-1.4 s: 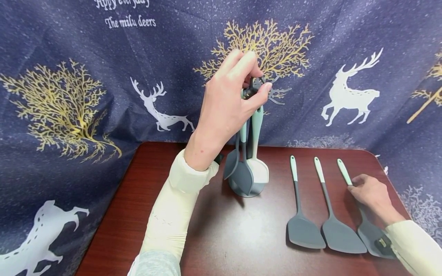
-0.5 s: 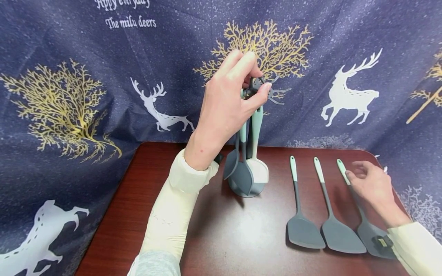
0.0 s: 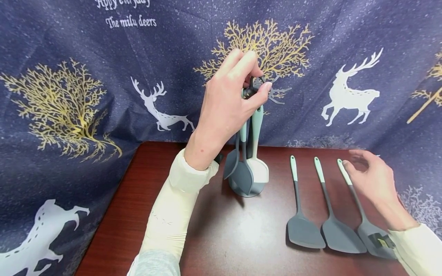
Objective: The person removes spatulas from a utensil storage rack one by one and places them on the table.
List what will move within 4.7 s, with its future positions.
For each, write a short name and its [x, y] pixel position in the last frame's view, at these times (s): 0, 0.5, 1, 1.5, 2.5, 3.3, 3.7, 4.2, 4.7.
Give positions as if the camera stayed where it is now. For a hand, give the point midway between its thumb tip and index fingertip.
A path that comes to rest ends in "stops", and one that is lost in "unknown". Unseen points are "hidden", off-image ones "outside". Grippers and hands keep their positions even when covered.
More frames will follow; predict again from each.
left hand: [262, 80] [262, 80] [262, 79] [263, 79] [250, 76] [233, 89] [231, 103] [228, 119] [230, 130]
right hand: [348, 156] [345, 150] [340, 145] [335, 141] [330, 129] [327, 117] [326, 108] [322, 101] [316, 91]

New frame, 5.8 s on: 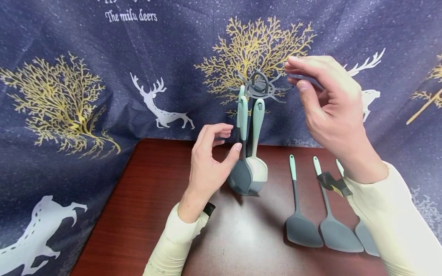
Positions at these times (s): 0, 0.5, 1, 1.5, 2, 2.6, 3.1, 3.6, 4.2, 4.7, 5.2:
left hand: [235, 135] [239, 135] [240, 137] [241, 137] [241, 136] [242, 135] [245, 133] [242, 134] [243, 135] [241, 137] [237, 142]
right hand: [294, 69] [281, 67] [266, 68] [261, 76] [260, 75] [259, 76] [260, 76] [260, 75] [256, 75] stops

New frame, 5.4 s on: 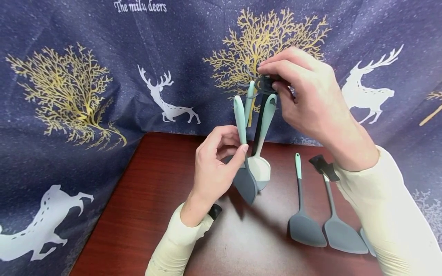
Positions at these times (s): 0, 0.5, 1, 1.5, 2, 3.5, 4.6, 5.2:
gray spatula with mint handle: [244, 150] [241, 154] [220, 149] [210, 149] [207, 155] [207, 171] [205, 178] [206, 179]
left hand: [244, 140] [240, 143] [217, 138] [207, 137] [205, 142] [210, 154] [208, 159] [209, 161]

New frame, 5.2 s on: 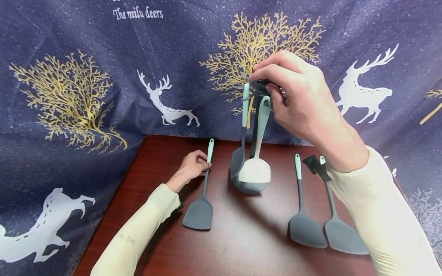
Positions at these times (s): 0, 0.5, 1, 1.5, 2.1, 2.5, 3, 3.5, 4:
left hand: [209, 163] [209, 164] [210, 165] [209, 165] [209, 166] [208, 165] [209, 162] [212, 152] [218, 145]
right hand: [263, 77] [263, 77] [262, 77] [262, 77] [262, 77] [263, 78] [268, 87] stops

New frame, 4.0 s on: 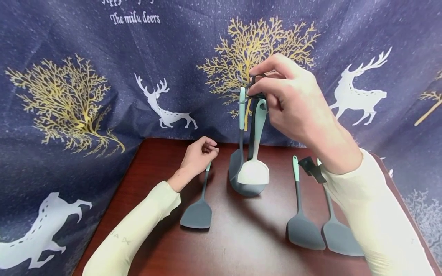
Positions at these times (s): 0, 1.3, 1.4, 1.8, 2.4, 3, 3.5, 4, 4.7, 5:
left hand: [215, 148] [230, 136] [231, 136] [235, 134] [241, 133] [242, 135] [241, 135] [239, 135] [236, 133] [234, 133]

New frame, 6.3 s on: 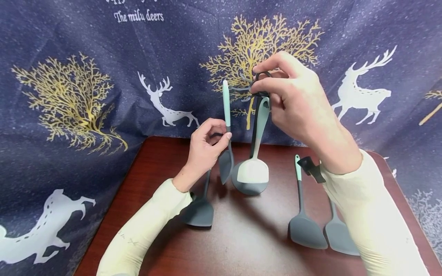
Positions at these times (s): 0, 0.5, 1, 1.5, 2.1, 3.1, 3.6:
gray spatula with mint handle: [229, 135] [222, 136] [214, 137] [206, 139] [195, 143] [185, 153] [182, 158]
left hand: [228, 130] [221, 131] [213, 132] [205, 132] [194, 136] [184, 144] [182, 149]

